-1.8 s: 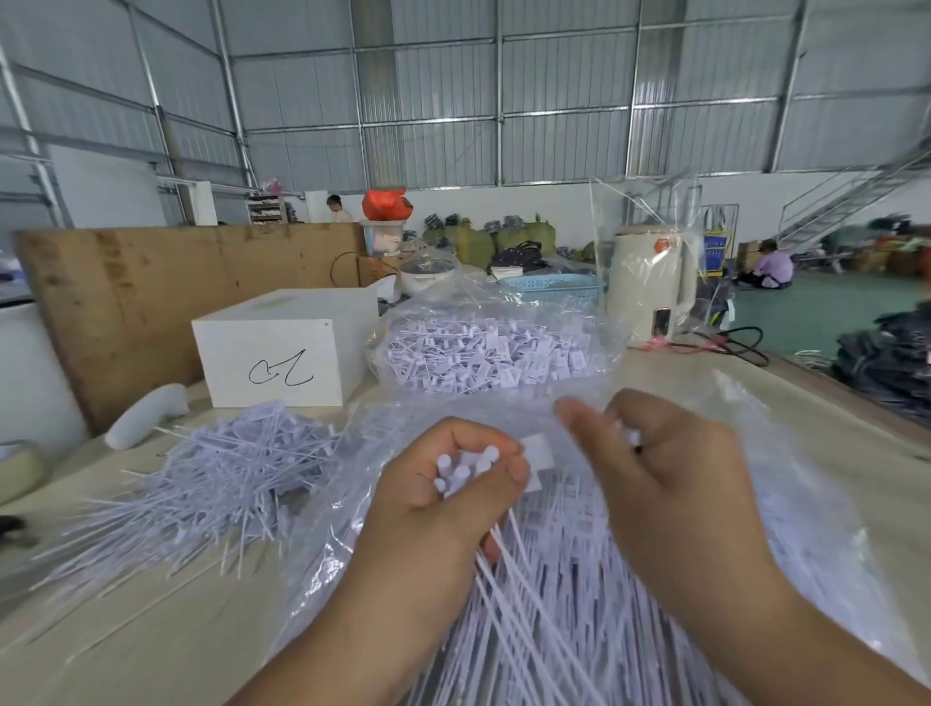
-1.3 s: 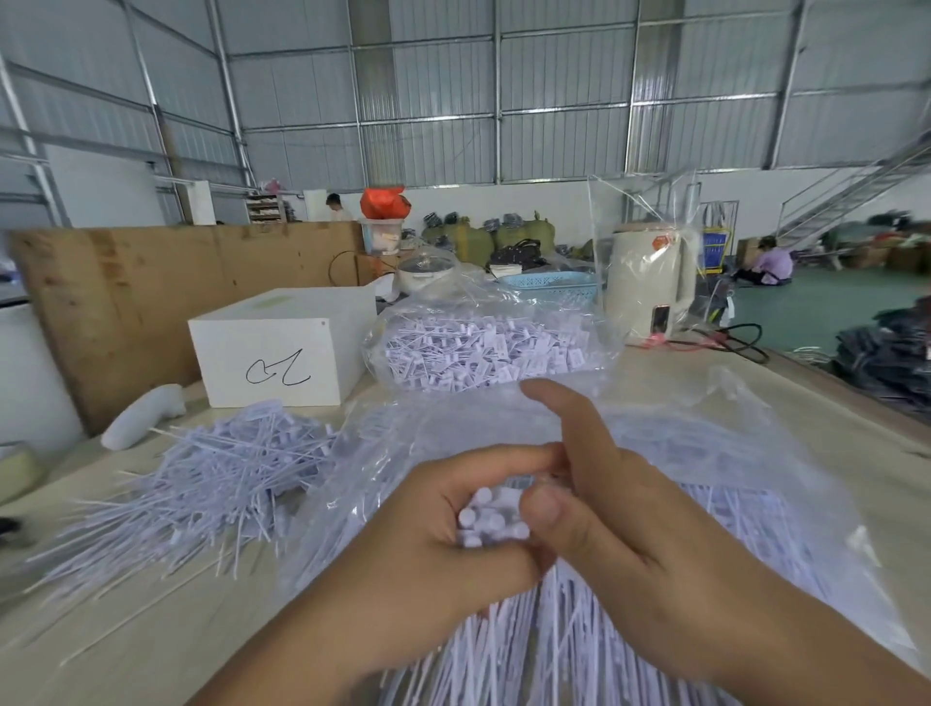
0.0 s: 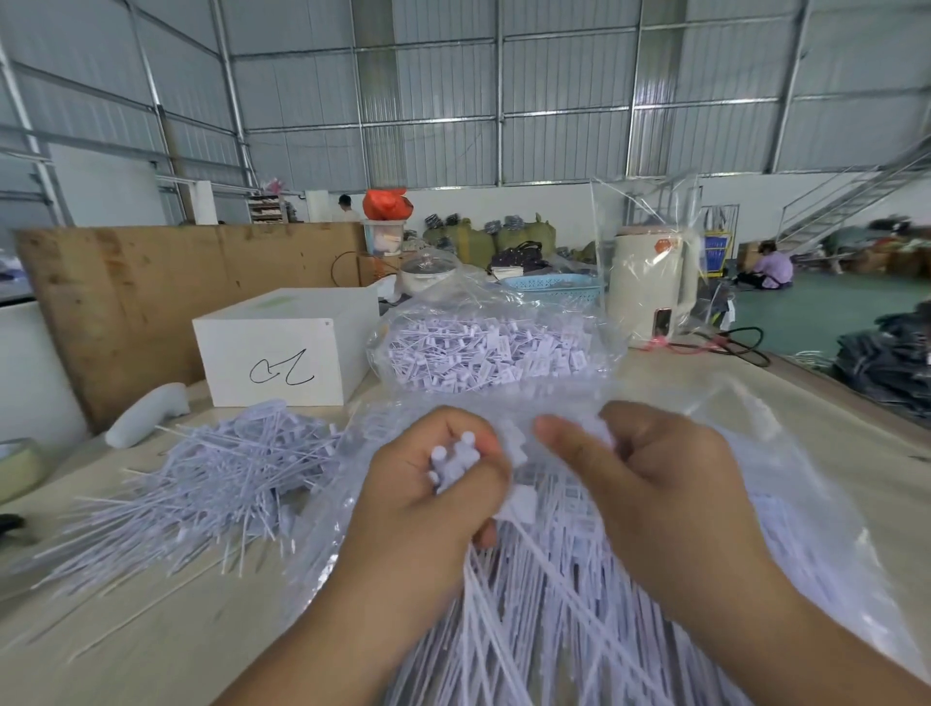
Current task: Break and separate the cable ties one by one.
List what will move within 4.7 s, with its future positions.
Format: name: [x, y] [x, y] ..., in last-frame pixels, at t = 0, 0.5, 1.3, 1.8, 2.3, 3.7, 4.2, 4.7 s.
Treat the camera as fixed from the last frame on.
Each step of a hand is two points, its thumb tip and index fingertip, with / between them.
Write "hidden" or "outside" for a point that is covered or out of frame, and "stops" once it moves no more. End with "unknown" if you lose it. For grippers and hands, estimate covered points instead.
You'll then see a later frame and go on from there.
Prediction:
bunch of white cable ties: [468, 477] [493, 526] [460, 470] [484, 537] [486, 506] [487, 518] [486, 535] [501, 516]
left hand: [506, 467]/[509, 477] [534, 544]/[591, 500] [510, 451]/[500, 474] [527, 567]/[581, 519] [516, 528]/[546, 508] [545, 538]/[563, 494] [547, 574]/[570, 511] [551, 548]/[580, 508]
right hand: [545, 430]/[635, 487] [518, 521]/[505, 400] [594, 392]/[634, 463] [508, 568]/[503, 399] [524, 484]/[562, 510] [497, 484]/[536, 381] [519, 487]/[500, 418] [532, 449]/[487, 433]

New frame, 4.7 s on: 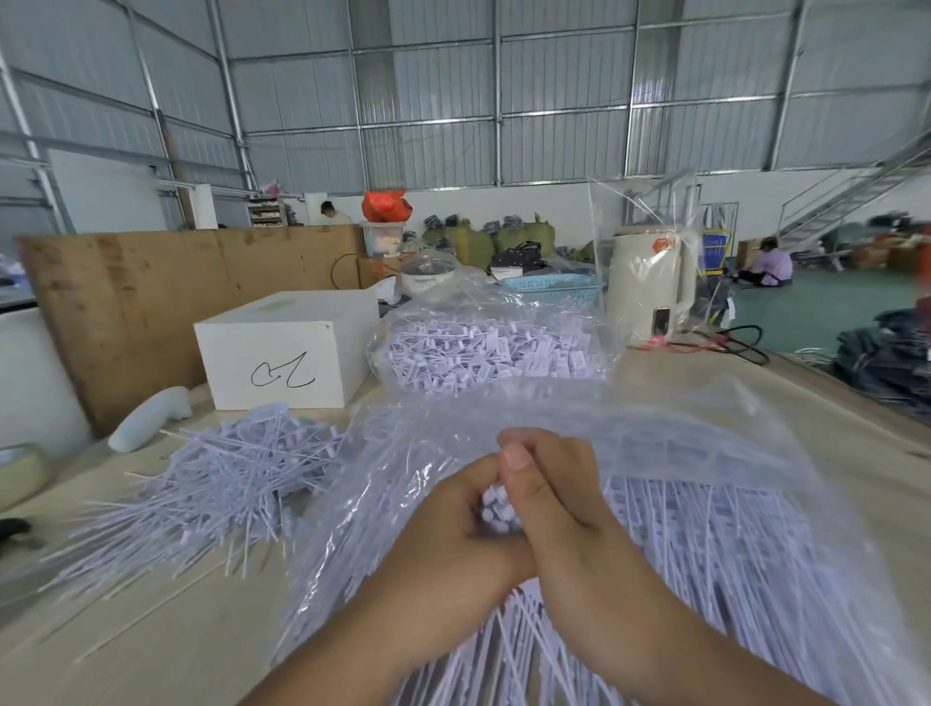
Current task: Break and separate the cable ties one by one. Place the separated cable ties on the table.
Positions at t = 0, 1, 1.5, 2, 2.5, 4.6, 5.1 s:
bunch of white cable ties: [500, 517] hidden hidden hidden [281, 439] hidden hidden

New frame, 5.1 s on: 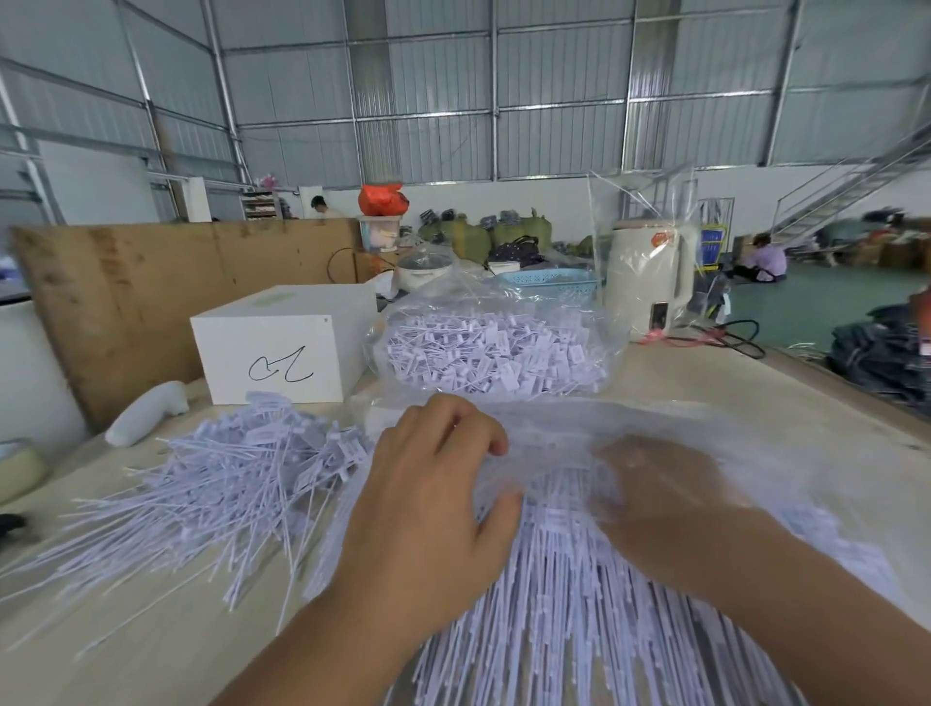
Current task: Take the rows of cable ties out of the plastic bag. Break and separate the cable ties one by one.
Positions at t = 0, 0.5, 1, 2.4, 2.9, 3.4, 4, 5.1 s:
bunch of white cable ties: hidden [556, 463] [581, 501] [514, 424] [556, 519] [529, 457] [528, 504] [515, 515]
left hand: [503, 483]/[498, 454] [508, 437]/[517, 420] [557, 513]/[562, 468] [502, 442]/[532, 456] [561, 622]/[502, 600] [546, 482]/[484, 499] [546, 529]/[590, 486] [562, 552]/[576, 523]
right hand: [581, 492]/[561, 465] [586, 443]/[602, 477] [559, 483]/[534, 459] [562, 443]/[593, 490] [586, 514]/[611, 517] [550, 435]/[598, 480] [560, 528]/[592, 530] [538, 515]/[520, 480]

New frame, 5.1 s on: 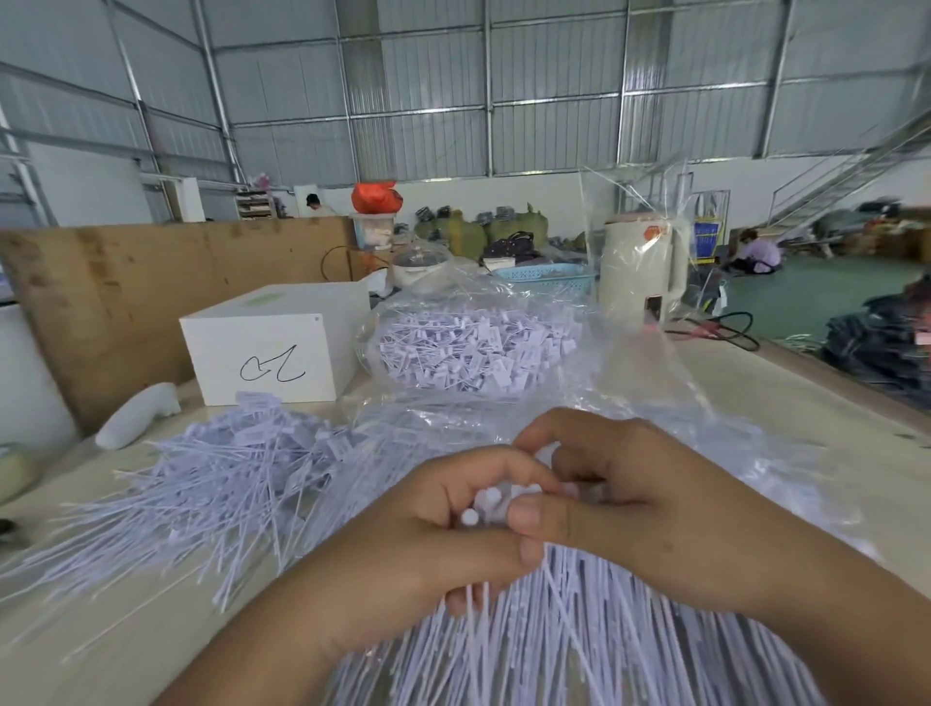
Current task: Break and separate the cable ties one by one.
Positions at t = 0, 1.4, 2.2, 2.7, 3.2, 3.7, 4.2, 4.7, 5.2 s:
bunch of white cable ties: [498, 512] [493, 511] [387, 441] [495, 500] [486, 508] [461, 473] [483, 520] [487, 490] [491, 493]
left hand: [544, 548]/[559, 519] [538, 544]/[567, 499] [459, 412]/[406, 444] [522, 537]/[567, 471] [553, 543]/[544, 521] [538, 474]/[495, 475] [547, 565]/[564, 520] [558, 489]/[523, 497] [562, 530]/[567, 455]
right hand: [517, 512]/[503, 477] [521, 521]/[511, 488] [550, 399]/[590, 446] [546, 532]/[557, 518] [541, 517]/[603, 521] [563, 387]/[616, 429] [514, 510]/[495, 464] [523, 423]/[617, 485] [521, 444]/[521, 446]

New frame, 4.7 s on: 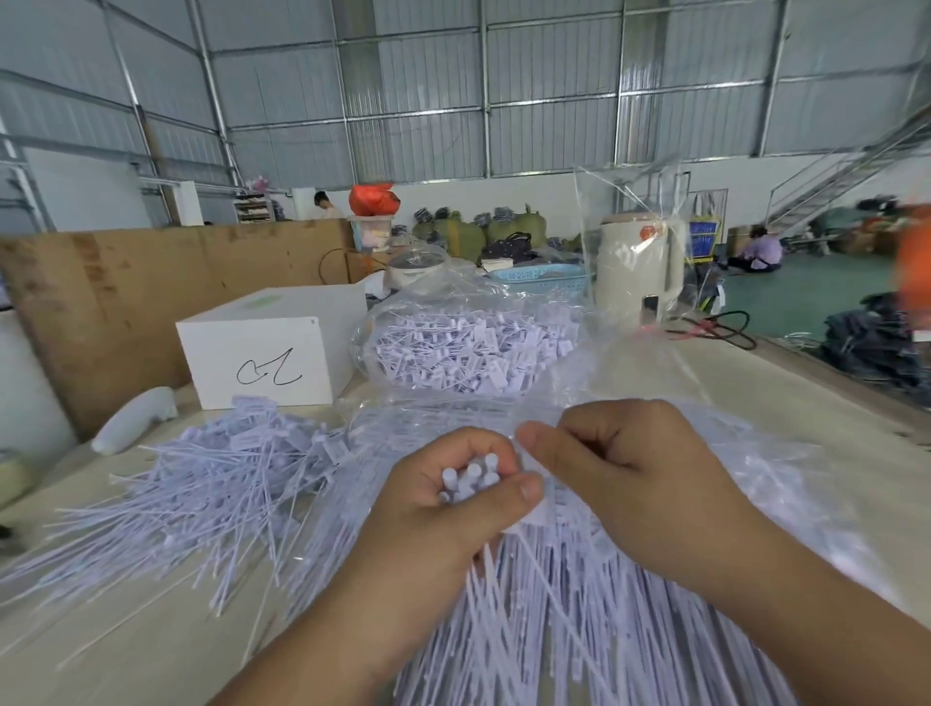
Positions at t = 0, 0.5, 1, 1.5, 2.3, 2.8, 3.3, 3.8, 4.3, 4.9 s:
bunch of white cable ties: [480, 492] [484, 495] [505, 571] [490, 580] [460, 499] [470, 528] [429, 452] [466, 549] [464, 504] [469, 482]
left hand: [550, 490]/[516, 498] [554, 531]/[559, 456] [548, 613]/[586, 555] [516, 642]/[539, 605] [503, 545]/[504, 509] [508, 576]/[524, 544] [481, 466]/[469, 445] [497, 599]/[539, 555] [500, 553]/[511, 515] [531, 516]/[525, 478]
right hand: [516, 424]/[609, 486] [512, 445]/[514, 447] [517, 477]/[489, 479] [536, 567]/[561, 551] [537, 501]/[512, 430] [504, 537]/[498, 508] [565, 378]/[630, 433] [493, 574]/[468, 474] [511, 498]/[557, 519] [511, 466]/[517, 441]

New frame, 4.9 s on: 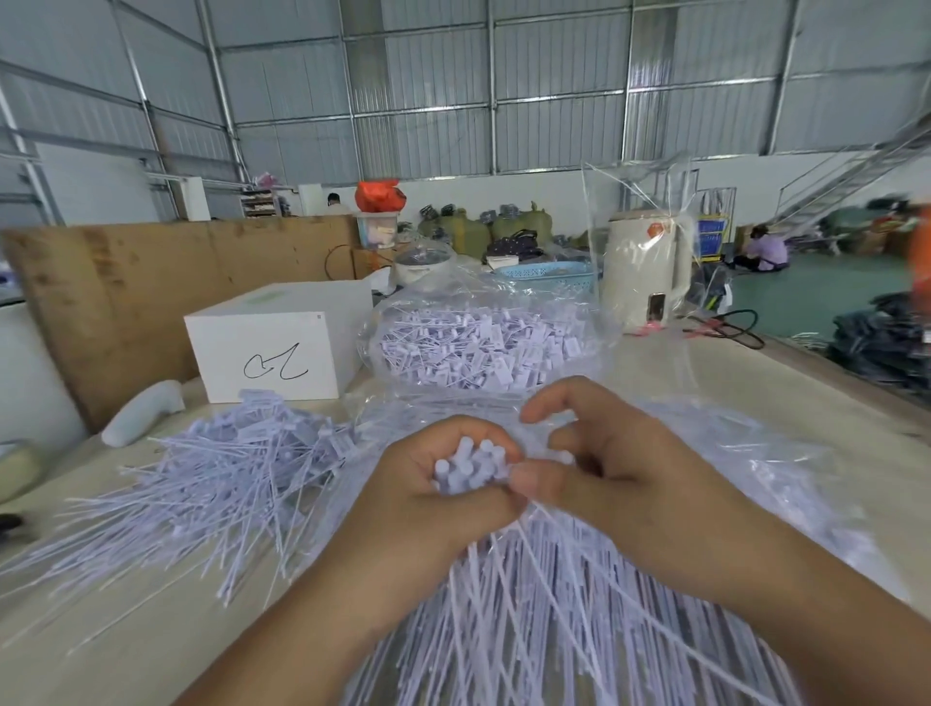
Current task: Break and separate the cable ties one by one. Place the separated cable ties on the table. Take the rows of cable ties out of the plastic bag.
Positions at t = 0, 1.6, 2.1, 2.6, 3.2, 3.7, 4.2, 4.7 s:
bunch of white cable ties: [474, 477] [414, 442] [413, 434] [283, 434] hidden hidden hidden hidden
row of joined white cable ties: hidden hidden hidden hidden hidden [547, 478] [516, 455] [487, 433]
left hand: [535, 512]/[530, 474] [445, 407]/[420, 374] [441, 404]/[456, 445] [319, 477]/[274, 437] [520, 492]/[519, 478] [519, 478]/[533, 433] unknown

